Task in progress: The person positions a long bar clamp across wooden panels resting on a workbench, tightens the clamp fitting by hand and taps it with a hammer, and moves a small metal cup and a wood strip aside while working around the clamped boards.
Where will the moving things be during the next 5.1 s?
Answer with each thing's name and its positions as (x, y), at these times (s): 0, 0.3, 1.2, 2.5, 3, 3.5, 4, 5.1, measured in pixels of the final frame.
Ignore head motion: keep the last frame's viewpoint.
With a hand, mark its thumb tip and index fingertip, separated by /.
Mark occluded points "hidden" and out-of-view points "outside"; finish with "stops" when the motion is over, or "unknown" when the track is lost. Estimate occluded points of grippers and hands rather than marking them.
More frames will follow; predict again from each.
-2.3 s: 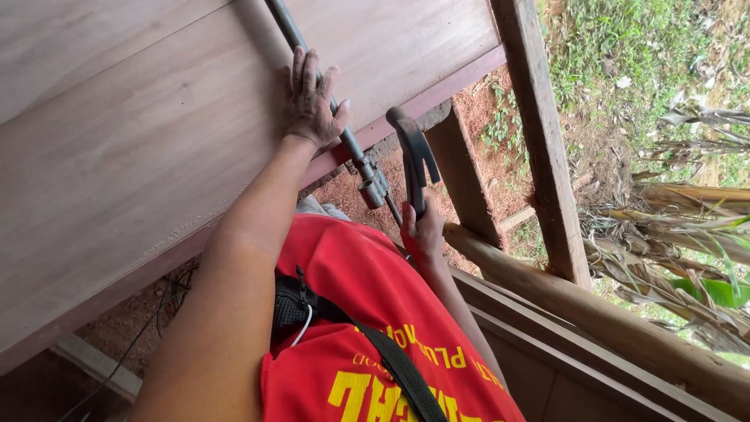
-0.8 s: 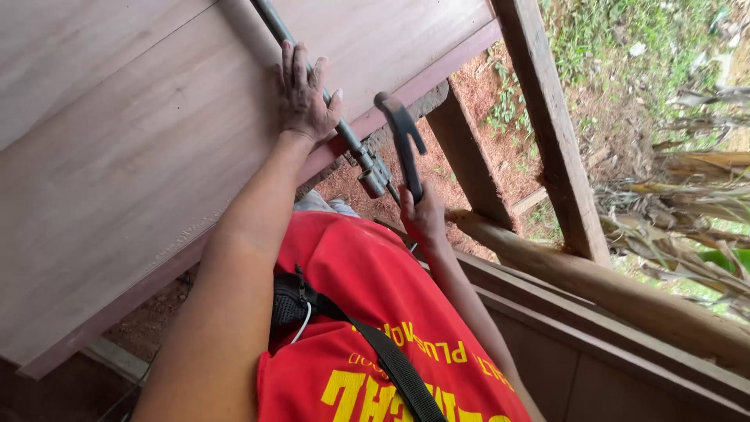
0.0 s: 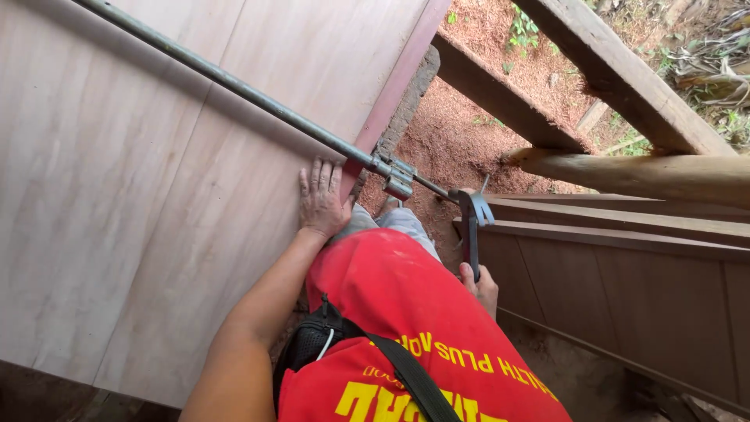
black claw hammer: (471, 232) (441, 256) (369, 305) (337, 81) (364, 71) (323, 51) stops
long metal bar clamp: (275, 108) (275, 108) (275, 108) (275, 108) (275, 108) (275, 108) (253, 118) (236, 101)
left hand: (352, 197)/(336, 161) (353, 199)/(339, 162) (242, 333)/(215, 329) (229, 324)/(207, 319) (242, 351)/(227, 381) (189, 391)/(206, 385) (176, 375)/(200, 368) (432, 199)/(425, 208)
right hand: (465, 264)/(465, 276) (450, 281)/(459, 275) (384, 286)/(388, 270) (384, 108)/(397, 101) (409, 100)/(425, 62) (441, 126)/(433, 138) (429, 132)/(418, 147) (432, 146)/(433, 147)

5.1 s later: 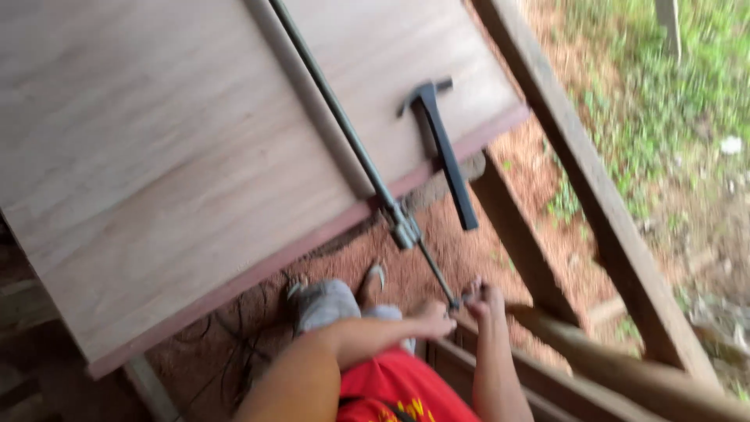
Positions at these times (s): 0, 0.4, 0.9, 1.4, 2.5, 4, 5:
long metal bar clamp: (357, 147) (321, 84) (334, 131) (365, 136) (315, 101) (338, 120) (385, 173)
left hand: (454, 325)/(442, 329) (447, 316)/(430, 317) (452, 322)/(443, 294) (404, 310)/(394, 298) (428, 259)/(414, 225) (415, 255)/(401, 226) (404, 233)/(395, 214)
right hand: (481, 278)/(482, 281) (506, 282)/(496, 289) (491, 334)/(470, 334) (460, 282)/(452, 300) (523, 305)/(504, 305) (438, 290)/(431, 288) (415, 292)/(452, 256)

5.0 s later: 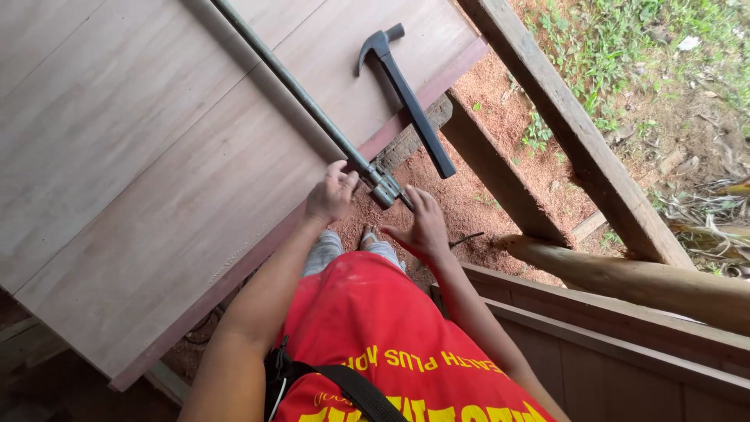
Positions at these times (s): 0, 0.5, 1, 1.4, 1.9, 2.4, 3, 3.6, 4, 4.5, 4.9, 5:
long metal bar clamp: (316, 114) (262, 53) outside outside (204, 12) (215, 21) (324, 134) outside outside outside outside outside
left hand: (359, 177)/(345, 162) (333, 126)/(337, 139) (279, 86)/(311, 104) (264, 93)/(296, 113) (267, 92)/(298, 118) (274, 96)/(305, 119) (278, 82)/(307, 109) (259, 71)/(293, 99) (230, 58)/(269, 84) (222, 74)/(258, 102) (236, 84)/(264, 110) (242, 87)/(267, 110)
right hand: (385, 231)/(411, 187) (383, 222)/(390, 173) (372, 228)/(375, 178) (363, 228)/(372, 186) (401, 243)/(400, 235) (392, 244)/(413, 221) (390, 193)/(399, 164) (343, 185)/(351, 169) (336, 175)/(342, 159) (326, 190)/(330, 170) (326, 198)/(328, 179) (329, 198)/(330, 180)

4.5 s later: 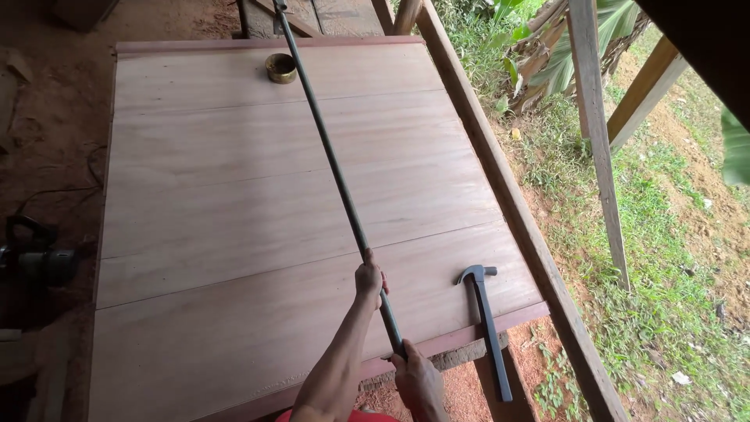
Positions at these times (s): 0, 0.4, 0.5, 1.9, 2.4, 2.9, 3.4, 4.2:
long metal bar clamp: (340, 184) (339, 183) (345, 186) (446, 312) (427, 311) (426, 301) (432, 296) (428, 302)
left hand: (368, 247)/(378, 271) (370, 255)/(377, 277) (373, 258)/(379, 278) (451, 348)/(450, 346) (441, 343)/(438, 346) (440, 347)/(432, 343) (431, 345)/(427, 334) (405, 368)/(440, 353)
right hand: (395, 354)/(404, 340) (390, 362)/(396, 348) (392, 364)/(397, 350) outside outside outside outside outside

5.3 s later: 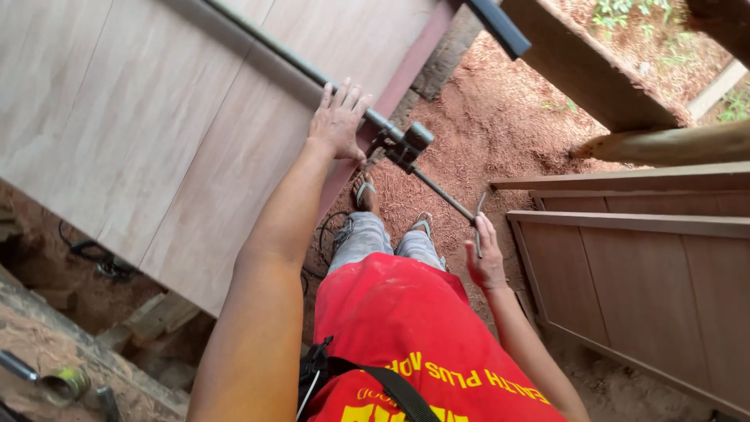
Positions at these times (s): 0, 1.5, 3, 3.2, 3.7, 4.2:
long metal bar clamp: (346, 100) (324, 97) (217, 76) (223, 77) (256, 96) (285, 120)
left hand: (363, 169)/(369, 97) (337, 210)/(317, 184) (228, 221)/(260, 227) (227, 220)/(259, 227) (238, 225)/(260, 231) (240, 225)/(273, 220)
right hand: (470, 236)/(481, 215) (459, 225)/(473, 199) (418, 186)/(414, 194) (418, 190)/(413, 198) (425, 194)/(420, 200) (425, 216)/(427, 189)

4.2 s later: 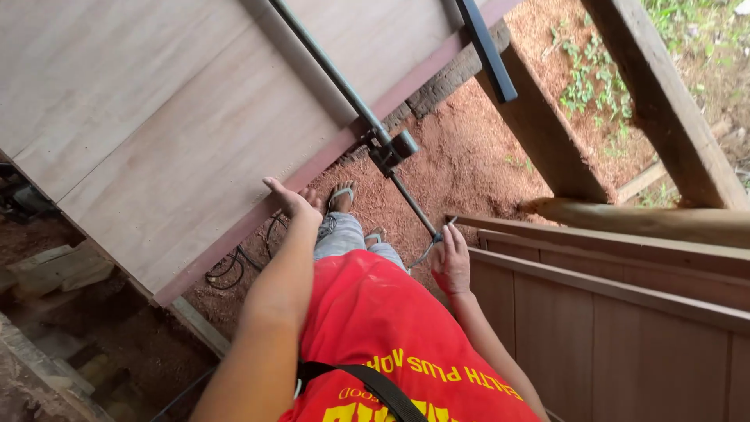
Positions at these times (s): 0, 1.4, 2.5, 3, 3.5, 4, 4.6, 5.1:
long metal bar clamp: (361, 109) (375, 101) (355, 74) (387, 95) (390, 97) (409, 112) (384, 100) (383, 81)
left hand: (268, 179)/(293, 189) (415, 300)/(441, 284) (467, 250)/(465, 243) (462, 308)/(465, 294) (536, 267)/(520, 265) (528, 224)/(523, 226) (218, 235)/(200, 234) (129, 282)/(149, 298)
right hand: (439, 245)/(453, 223) (459, 243)/(466, 229) (446, 274)/(436, 268) (455, 258)/(471, 229) (459, 247)/(458, 243) (467, 254)/(468, 251) (459, 228)/(469, 218) (421, 175)/(428, 166)

